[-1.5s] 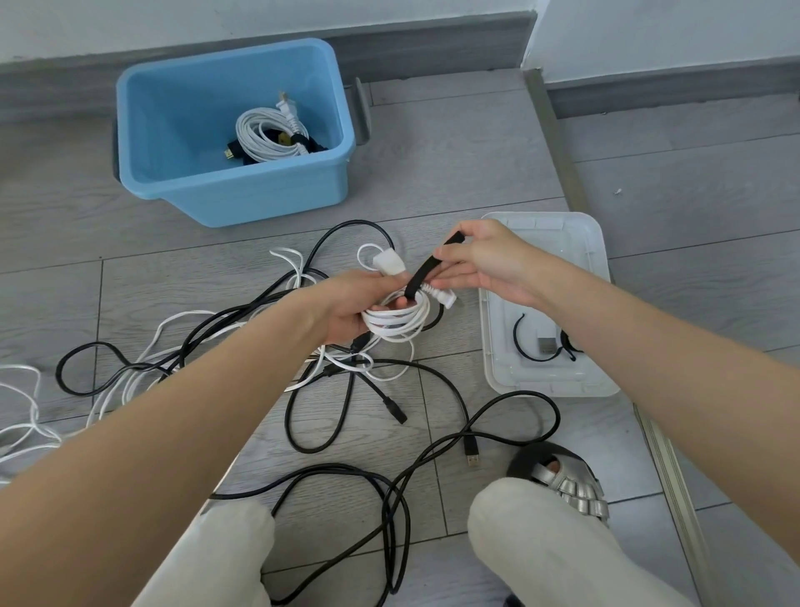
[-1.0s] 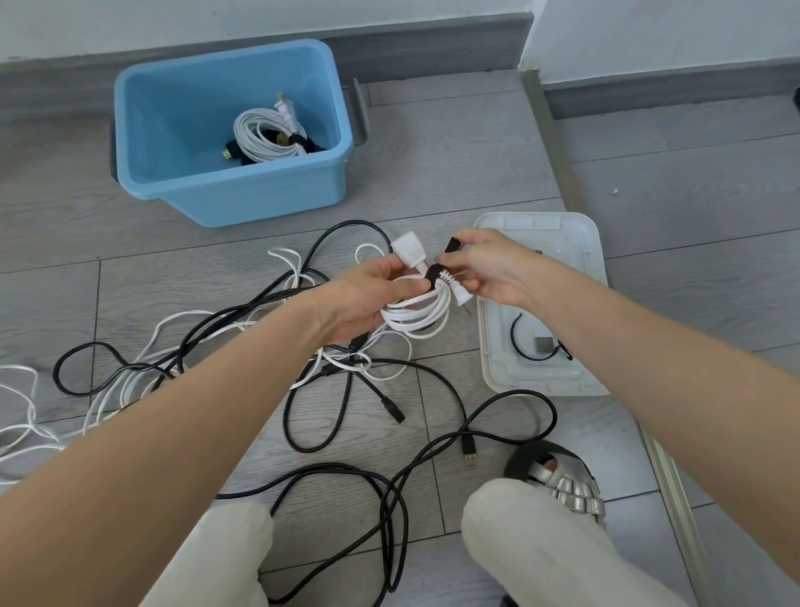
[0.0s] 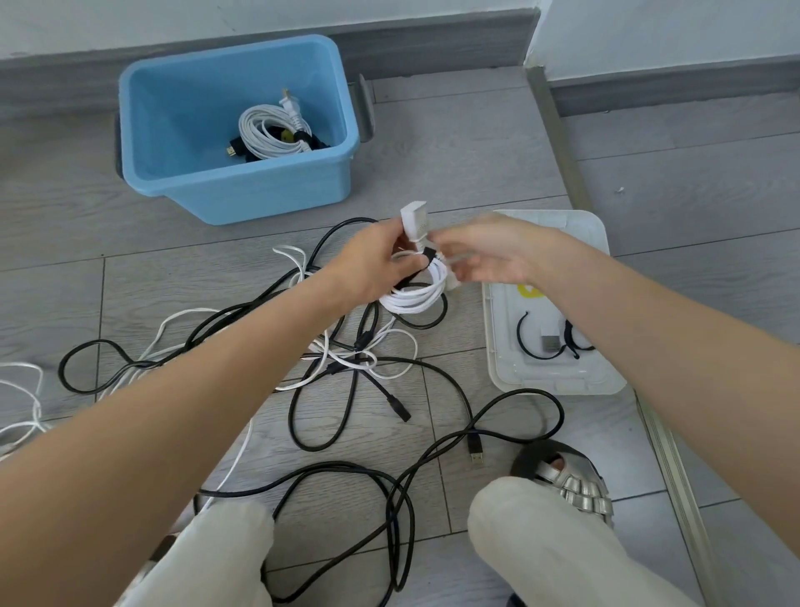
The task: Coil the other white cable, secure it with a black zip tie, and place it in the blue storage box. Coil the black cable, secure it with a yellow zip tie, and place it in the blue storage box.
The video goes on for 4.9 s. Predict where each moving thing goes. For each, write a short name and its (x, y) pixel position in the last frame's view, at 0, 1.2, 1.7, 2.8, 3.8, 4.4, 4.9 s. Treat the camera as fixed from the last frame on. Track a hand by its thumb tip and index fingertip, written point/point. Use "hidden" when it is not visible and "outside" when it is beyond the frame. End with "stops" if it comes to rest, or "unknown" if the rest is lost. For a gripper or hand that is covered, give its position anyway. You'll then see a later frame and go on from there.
white coiled power cable: (415, 288) (393, 284) (399, 271) (386, 260) (296, 217) (198, 159) (198, 159)
black cable tie: (430, 254) (392, 248) (406, 240) (399, 226) (288, 185) hidden hidden
black cable: (238, 313) (238, 313) (238, 313) (238, 313) (238, 313) (238, 313) (276, 314)
left hand: (427, 252)/(424, 239) (394, 255)/(408, 250) (401, 257)/(409, 251) (385, 234)/(394, 230) (267, 186)/(266, 175) (168, 231)/(174, 215) (286, 374)/(289, 348)
right hand: (423, 244)/(420, 246) (385, 245)/(391, 239) (401, 229)/(412, 219) (389, 236)/(382, 247) (291, 192)/(289, 180) (250, 111)/(238, 128) (336, 337)/(324, 346)

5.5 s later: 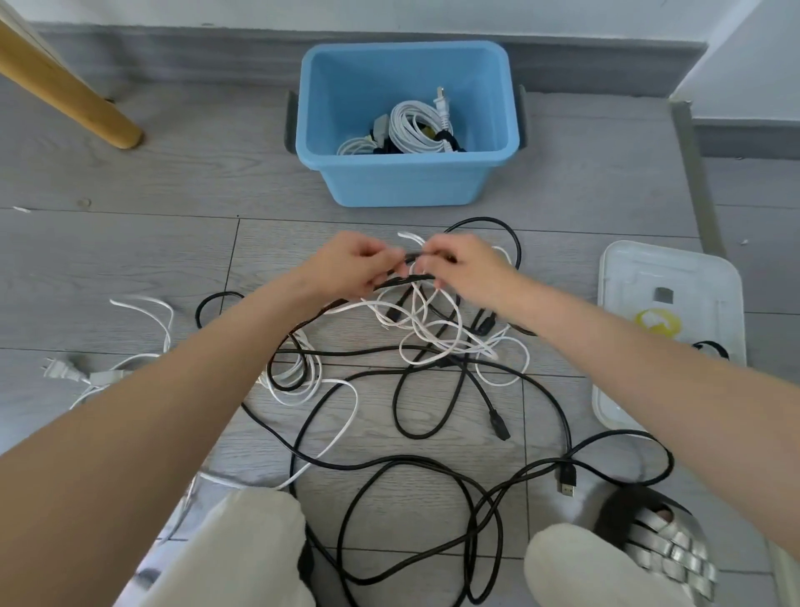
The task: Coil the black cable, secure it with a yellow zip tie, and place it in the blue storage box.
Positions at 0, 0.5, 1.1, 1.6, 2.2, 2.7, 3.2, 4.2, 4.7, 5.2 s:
black cable: (410, 275) (384, 227) (389, 419) hidden outside hidden hidden hidden (521, 523) hidden
left hand: (403, 247)/(408, 276) (467, 12)/(471, 95) unknown
right hand: (415, 258)/(412, 271) (551, 42)/(542, 31) unknown

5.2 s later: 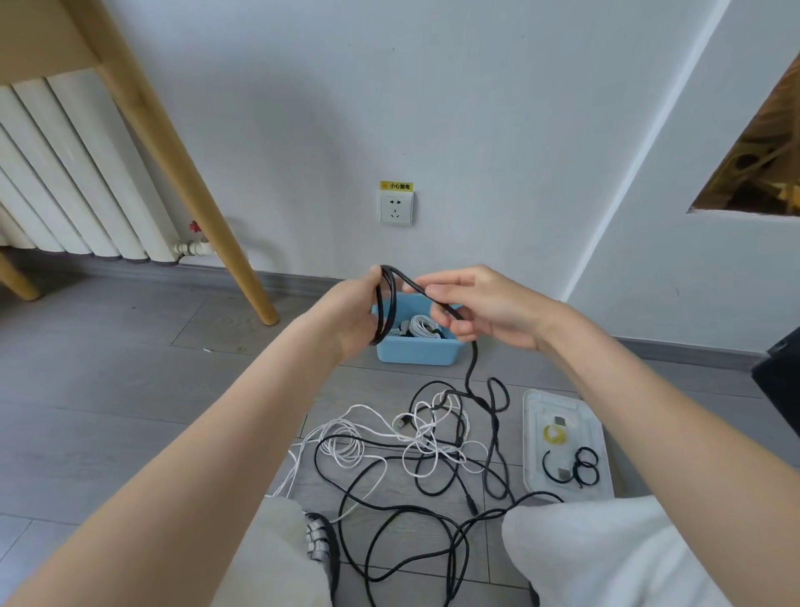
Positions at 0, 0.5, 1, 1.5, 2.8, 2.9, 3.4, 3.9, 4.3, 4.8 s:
black cable: (390, 300) (441, 271) (409, 364) (405, 278) (413, 246) (430, 238) (392, 340) (405, 276) (397, 269) (354, 325)
left hand: (379, 268)/(405, 284) (438, 215)/(485, 222) (437, 329)/(458, 365) (396, 246)/(426, 260) (406, 201)/(409, 203) (433, 195)/(437, 199) (412, 314)/(419, 336) (399, 243)/(411, 252) (396, 216)/(404, 233) (326, 318)/(331, 321)
right hand: (421, 294)/(399, 289) (408, 362)/(445, 400) (466, 294)/(487, 296) (423, 338)/(438, 332) (393, 316)/(395, 348) (394, 315)/(424, 359) (451, 261)/(468, 284) (426, 274)/(449, 308) (460, 304)/(445, 305) (593, 204)/(569, 214)

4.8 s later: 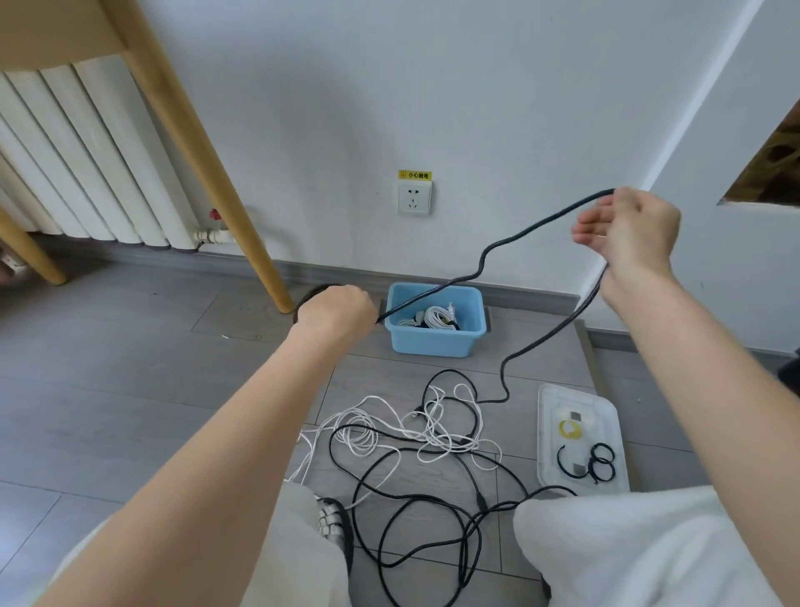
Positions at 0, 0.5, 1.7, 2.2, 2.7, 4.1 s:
black cable: (375, 313) (428, 250) (374, 324) (371, 277) (375, 260) (418, 301)
left hand: (347, 306)/(351, 308) (427, 199)/(444, 224) (395, 289)/(395, 315) (363, 230)/(380, 251) (355, 221)/(367, 230) (425, 217)/(438, 276)
right hand: (625, 192)/(600, 202) (414, 330)/(417, 291) (422, 256)/(458, 274) (469, 241)/(498, 281) (476, 280)/(480, 294) (421, 353)/(477, 356)

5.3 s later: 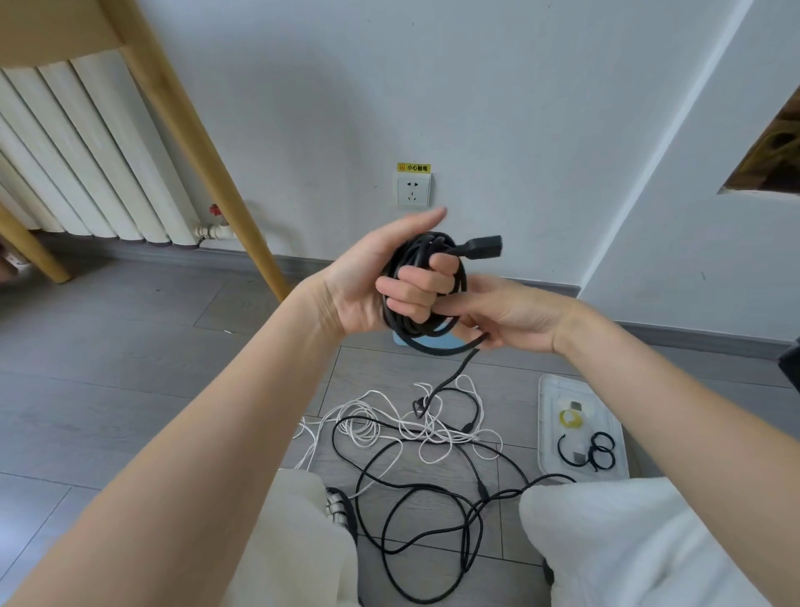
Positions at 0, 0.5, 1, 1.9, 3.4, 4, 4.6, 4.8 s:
black cable: (424, 288) (444, 260) (391, 273) (380, 256) (398, 347) (397, 285) (406, 291) (407, 284)
left hand: (463, 219)/(451, 269) (470, 185)/(462, 223) (391, 192)/(399, 245) (345, 201)/(389, 222) (447, 270)/(425, 349) (376, 217)/(409, 252) (430, 248)/(413, 266) (415, 237)/(408, 256)
right hand: (420, 312)/(427, 306) (441, 240)/(441, 248) (416, 346)/(465, 348) (406, 323)/(441, 374) (456, 319)/(468, 316) (418, 287)/(417, 297) (445, 290)/(421, 276) (450, 265)/(424, 244)

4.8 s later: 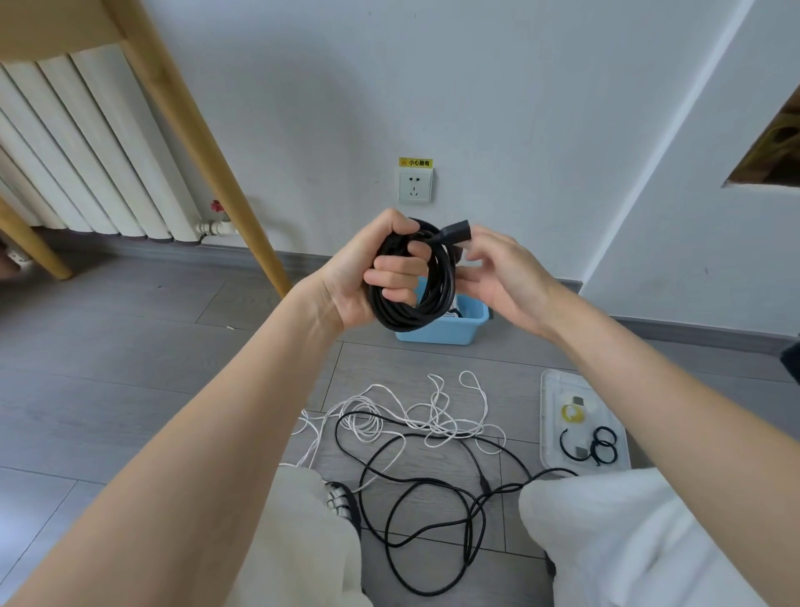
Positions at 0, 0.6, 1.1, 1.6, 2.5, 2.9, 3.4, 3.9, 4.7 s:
black cable: (411, 278) (425, 291) (427, 296) (417, 271) (466, 282) (477, 294) (492, 298) (518, 310) (509, 408)
left hand: (419, 230)/(413, 250) (431, 249)/(425, 270) (442, 255)/(443, 283) (412, 223)/(443, 242) (465, 220)/(474, 223) (474, 244)/(474, 250) (505, 238)/(502, 253) (514, 275)/(518, 284) (520, 395)/(520, 388)
right hand: (454, 258)/(428, 238) (436, 258)/(424, 255) (434, 237)/(436, 271) (440, 229)/(439, 249) (465, 213)/(453, 225) (474, 239)/(467, 252) (498, 243)/(492, 259) (524, 281)/(523, 287) (587, 428)/(572, 425)

